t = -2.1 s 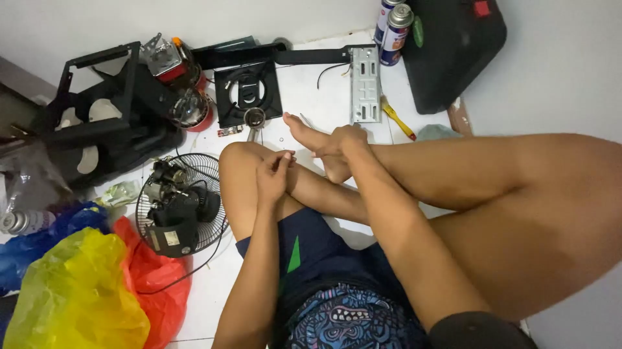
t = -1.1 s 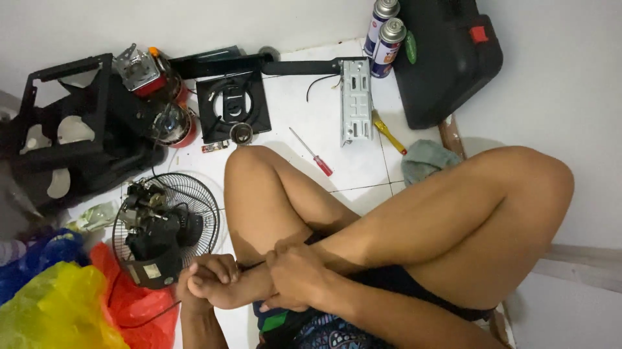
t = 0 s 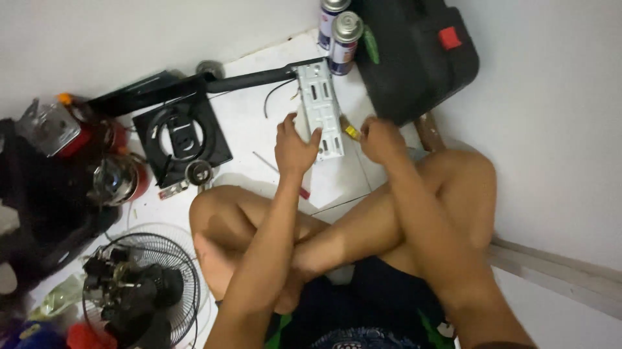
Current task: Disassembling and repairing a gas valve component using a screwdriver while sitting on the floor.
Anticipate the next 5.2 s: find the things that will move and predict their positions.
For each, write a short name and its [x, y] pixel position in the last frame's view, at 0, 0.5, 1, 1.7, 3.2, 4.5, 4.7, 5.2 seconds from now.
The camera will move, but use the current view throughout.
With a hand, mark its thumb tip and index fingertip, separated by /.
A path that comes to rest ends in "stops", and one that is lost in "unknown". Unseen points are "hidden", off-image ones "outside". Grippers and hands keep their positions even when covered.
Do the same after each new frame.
black OMICKO stove panel with metal valve bracket: [292, 75] [281, 77] [284, 88] [308, 93] [315, 109] [264, 78] [248, 94] [243, 138]
red-handled screwdriver: [299, 189] [299, 189] [299, 189] [299, 189] [361, 108] [338, 132] [338, 132] [333, 139]
yellow-handled paintbrush: [353, 132] [345, 135] [353, 144] [360, 173] stops
left hand: [321, 129]/[296, 115] [337, 139]/[299, 122] [329, 154]/[293, 136] [300, 170]/[283, 135] [279, 164]/[268, 120] [320, 140]/[293, 126] [325, 153]/[294, 135] [315, 167]/[279, 137]
right hand: [361, 141]/[364, 136] [360, 149]/[362, 154] [356, 151]/[363, 147] [356, 99]/[351, 126] [358, 98]/[359, 97] [314, 149]/[325, 101] [316, 154]/[316, 104] [320, 159]/[304, 119]

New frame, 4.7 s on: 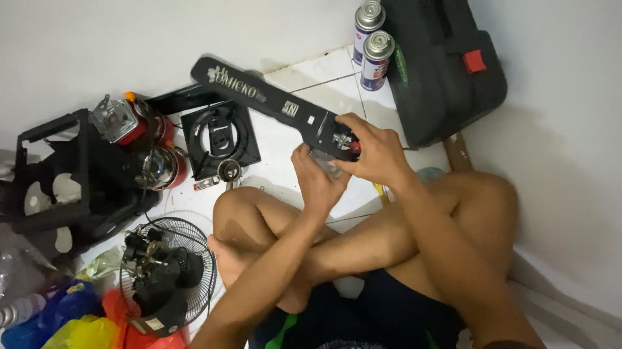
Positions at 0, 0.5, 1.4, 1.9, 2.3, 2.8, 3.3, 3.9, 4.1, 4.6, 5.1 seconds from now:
black OMICKO stove panel with metal valve bracket: [279, 103] [268, 141] [265, 155] [265, 170] [268, 182] [260, 172] stops
red-handled screwdriver: [356, 147] [350, 154] [392, 127] [383, 140] [389, 137] [396, 139] [354, 156] [308, 143] [312, 143] [309, 144] [304, 145]
left hand: [344, 166]/[315, 146] [333, 178]/[302, 146] [331, 163]/[312, 133] [333, 168]/[308, 138] [339, 179]/[318, 160] [326, 175]/[307, 148] stops
right hand: [333, 166]/[337, 119] [336, 172]/[324, 132] [371, 130]/[372, 122] [372, 138]/[372, 139] [385, 132]/[381, 134] [393, 130]/[394, 130] [365, 146]/[372, 133] [308, 144]/[304, 137] [311, 140]/[307, 134] [311, 139]/[307, 135] [305, 141]/[304, 138]

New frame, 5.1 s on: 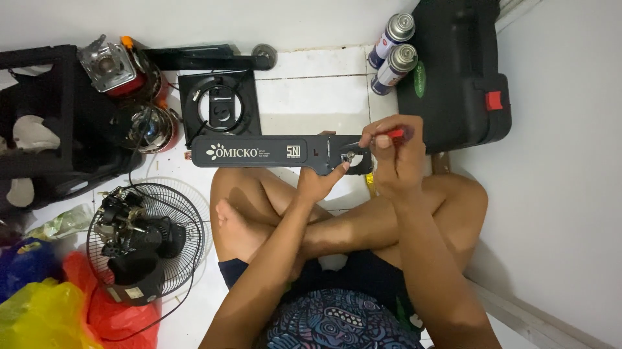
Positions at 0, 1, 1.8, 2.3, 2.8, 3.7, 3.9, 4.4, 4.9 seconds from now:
black OMICKO stove panel with metal valve bracket: [283, 151] [285, 150] [292, 160] [292, 160] [275, 152] [276, 154] stops
red-handled screwdriver: [380, 137] [368, 135] [372, 126] [370, 126] [371, 129] [367, 128] [371, 132] [375, 125] [376, 120]
left hand: [347, 165]/[331, 137] [342, 179]/[322, 150] [344, 109]/[364, 58] [356, 111]/[374, 100] [333, 142]/[334, 133] [337, 143]/[339, 141] [335, 144]/[338, 141] [334, 143]/[340, 143] [340, 156]/[343, 146]
right hand: [387, 134]/[380, 131] [363, 144]/[378, 119] [372, 138]/[387, 109] [359, 131]/[379, 109] [366, 131]/[385, 110] [385, 117]/[377, 105] [389, 117]/[374, 103] [408, 107]/[385, 87] [411, 106]/[386, 95]

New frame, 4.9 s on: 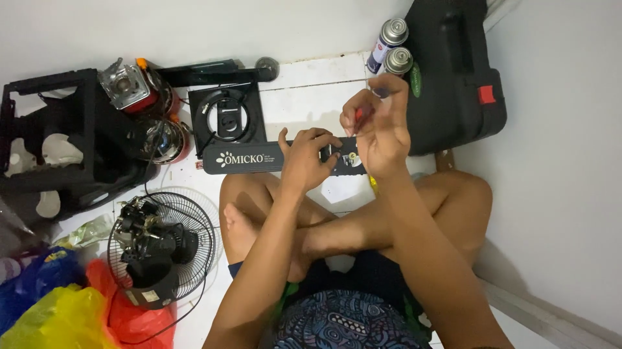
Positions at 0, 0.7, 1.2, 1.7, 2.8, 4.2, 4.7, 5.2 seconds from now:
black OMICKO stove panel with metal valve bracket: [278, 158] [281, 159] [282, 159] [282, 161] [290, 136] [285, 142] [288, 150] [285, 152]
red-handled screwdriver: [358, 118] [355, 119] [355, 122] [404, 127] [367, 164] [367, 163] [398, 155] [394, 134]
left hand: [336, 158]/[338, 149] [336, 156]/[338, 149] [336, 156]/[336, 151] [336, 150]/[335, 147] [244, 146]/[238, 137] [218, 157]/[208, 140] [346, 187]/[350, 137] [348, 179]/[352, 142]
right hand: [388, 103]/[365, 95] [359, 117]/[368, 100] [364, 110]/[355, 97] [431, 89]/[408, 83] [340, 175]/[348, 137] [341, 178]/[350, 129] [374, 151]/[383, 121] [422, 131]/[407, 123]

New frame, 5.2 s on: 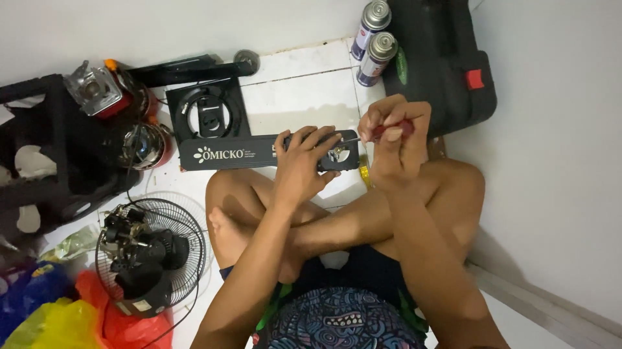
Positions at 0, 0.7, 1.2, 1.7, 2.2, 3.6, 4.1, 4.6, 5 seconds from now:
red-handled screwdriver: [379, 134] [377, 131] [369, 127] [357, 130] [360, 125] [354, 136] [354, 139] [364, 141] [363, 143]
right hand: [408, 131]/[393, 120] [398, 132]/[387, 119] [392, 129]/[388, 109] [346, 130]/[357, 117] [354, 132]/[363, 114] [364, 129]/[357, 130] [371, 139]/[365, 127] [384, 144]/[375, 124] [393, 117]/[352, 137]

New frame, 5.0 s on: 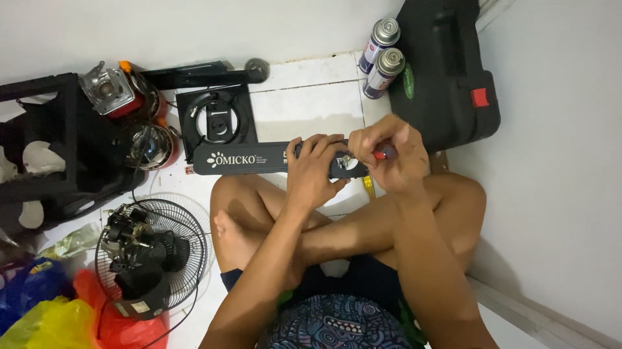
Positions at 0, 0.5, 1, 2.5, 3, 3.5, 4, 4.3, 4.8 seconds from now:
black OMICKO stove panel with metal valve bracket: [280, 158] [280, 157] [282, 158] [282, 155] [280, 154] [281, 151] stops
red-handled screwdriver: [378, 154] [383, 157] [384, 151] [405, 129] [421, 137] [369, 166] stops
left hand: [348, 182]/[346, 151] [347, 179]/[344, 150] [352, 169]/[349, 149] [350, 154]/[347, 151] [346, 149]/[345, 150] [345, 150]/[342, 151] [334, 143]/[333, 145] [210, 170]/[214, 168] [230, 165]/[227, 164]
right hand: [407, 130]/[367, 148] [399, 147]/[368, 163] [386, 160]/[402, 144] [444, 120]/[453, 100] [446, 121]/[446, 106] [347, 183]/[351, 139] stops

